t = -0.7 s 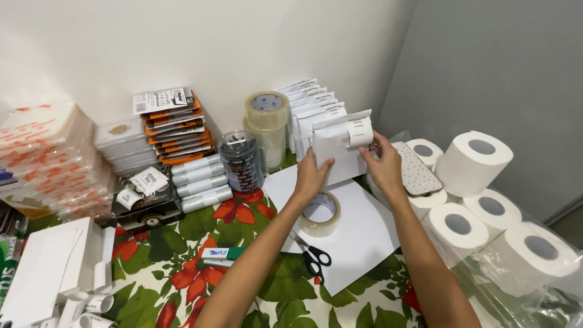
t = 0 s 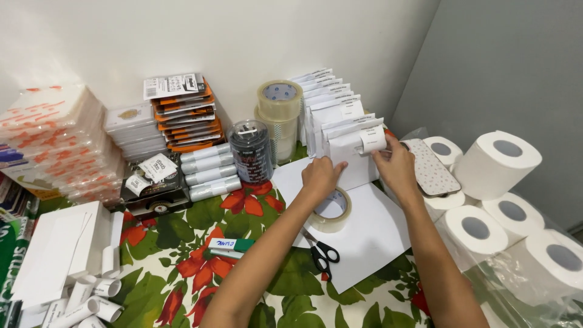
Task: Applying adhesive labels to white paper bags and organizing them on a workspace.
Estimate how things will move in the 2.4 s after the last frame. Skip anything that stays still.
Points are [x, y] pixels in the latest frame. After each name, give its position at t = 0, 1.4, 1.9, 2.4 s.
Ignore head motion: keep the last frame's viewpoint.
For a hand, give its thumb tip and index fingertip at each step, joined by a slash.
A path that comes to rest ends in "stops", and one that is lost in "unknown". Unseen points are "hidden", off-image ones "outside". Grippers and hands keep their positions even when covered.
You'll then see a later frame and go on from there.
clear packing tape roll: [330, 210] [320, 214] [316, 203] [295, 183]
left hand: [345, 162]/[329, 170] [268, 286]/[263, 270] outside outside
right hand: [372, 152]/[384, 135] [323, 213]/[318, 200] [314, 230]/[308, 212] [289, 205]/[281, 190]

